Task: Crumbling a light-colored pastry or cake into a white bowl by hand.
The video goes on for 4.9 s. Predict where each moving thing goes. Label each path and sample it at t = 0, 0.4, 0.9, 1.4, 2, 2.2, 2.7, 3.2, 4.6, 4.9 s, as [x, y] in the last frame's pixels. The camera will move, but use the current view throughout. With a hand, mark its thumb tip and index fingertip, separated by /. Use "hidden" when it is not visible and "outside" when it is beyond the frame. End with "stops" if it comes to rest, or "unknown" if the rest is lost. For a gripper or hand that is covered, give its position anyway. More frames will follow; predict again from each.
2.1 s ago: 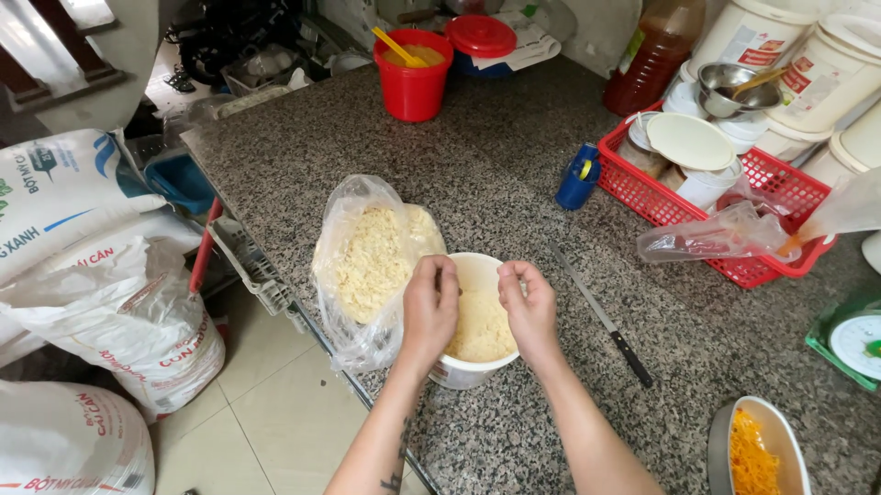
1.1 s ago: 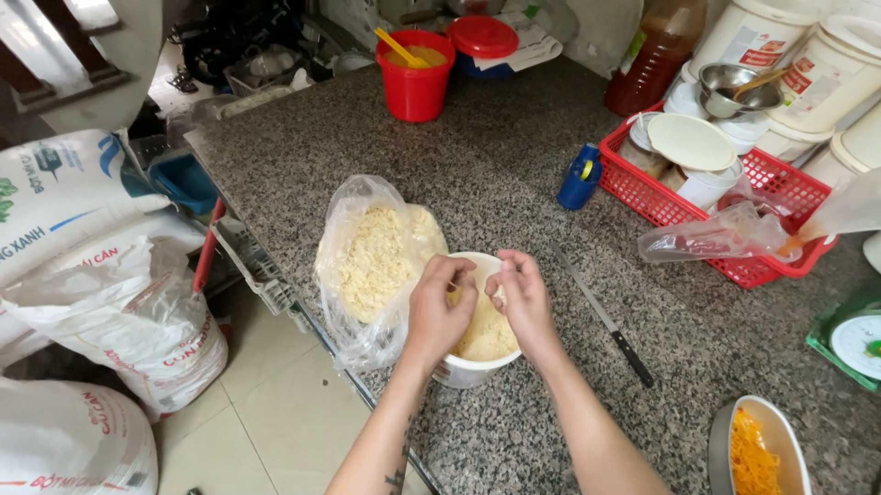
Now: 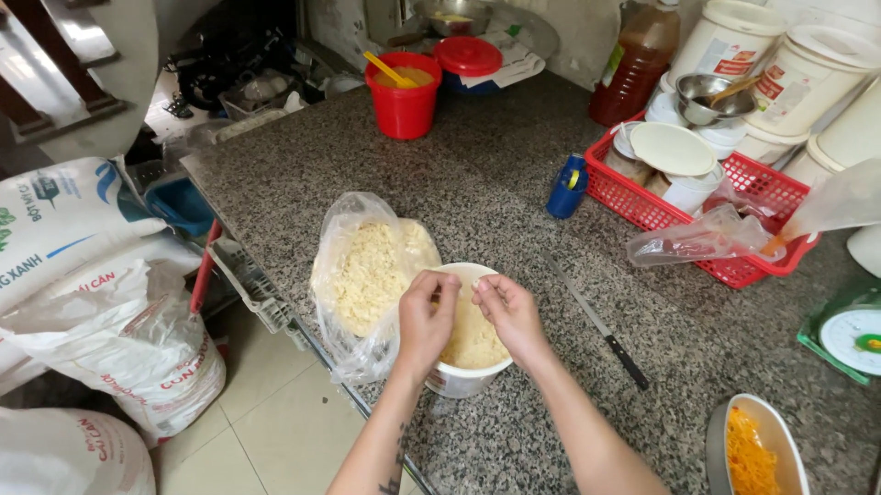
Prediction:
pale yellow pastry chunk: hidden hidden hidden [498, 302] [490, 310] [494, 311] [476, 299] [466, 291] hidden [494, 312]
left hand: [454, 281]/[461, 290] [455, 281]/[460, 288] [452, 286]/[455, 288] [463, 288]/[465, 295] [462, 292]/[464, 292] [477, 300]/[473, 290] [466, 293]/[470, 299] [460, 290]/[463, 278] [458, 288]/[459, 289] [478, 307]/[480, 302]
right hand: [482, 282]/[472, 286] [486, 282]/[476, 285] [483, 285]/[474, 285] [478, 294]/[470, 291] [494, 281]/[473, 286] [515, 271]/[493, 265] [481, 301]/[472, 271] [479, 292]/[466, 281] [481, 288]/[484, 269] [505, 270]/[485, 262]

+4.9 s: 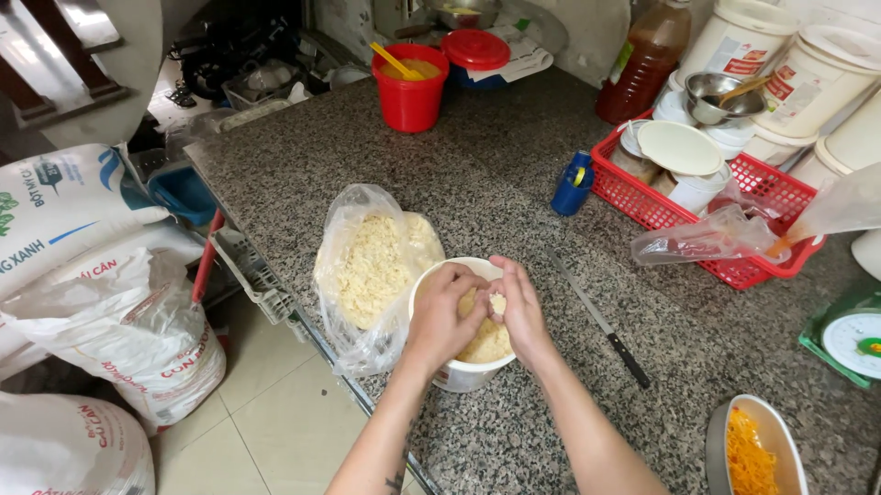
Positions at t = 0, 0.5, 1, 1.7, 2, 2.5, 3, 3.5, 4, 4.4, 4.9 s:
pale yellow pastry chunk: [498, 304] [498, 302] hidden hidden hidden [472, 286] [502, 293] [500, 293] [503, 292] [504, 294] [517, 289]
left hand: [483, 298]/[485, 293] [459, 282]/[465, 276] [476, 291]/[479, 292] [471, 280]/[471, 284] [461, 274]/[463, 282] [467, 278]/[470, 282] [471, 283]/[473, 283] [473, 284]/[473, 288] [468, 275]/[469, 285] [477, 284]/[474, 288] [446, 268]/[454, 277]
right hand: [511, 262]/[491, 254] [507, 269]/[488, 260] [489, 283]/[480, 262] [482, 286]/[474, 275] [487, 283]/[481, 285] [486, 291]/[477, 285] [479, 285]/[474, 287] [480, 287]/[474, 287] [484, 284]/[477, 285] [484, 281]/[478, 282] [505, 273]/[494, 274]

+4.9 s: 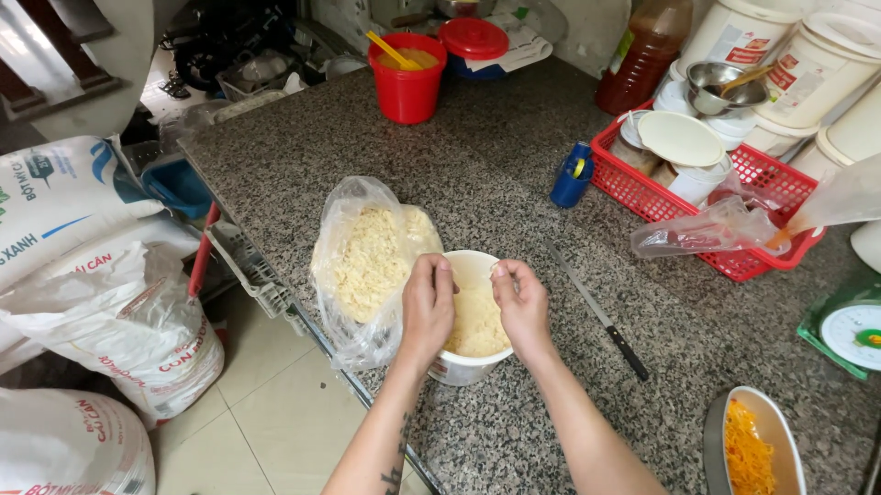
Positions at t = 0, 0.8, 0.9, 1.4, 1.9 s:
pale yellow pastry chunk: [515, 285] [515, 288] [515, 289] [515, 291] [501, 299]
right hand: [503, 268]/[492, 270] [522, 268]/[510, 271] [514, 271]/[503, 272] [497, 283]/[493, 274] [480, 293]/[476, 292]

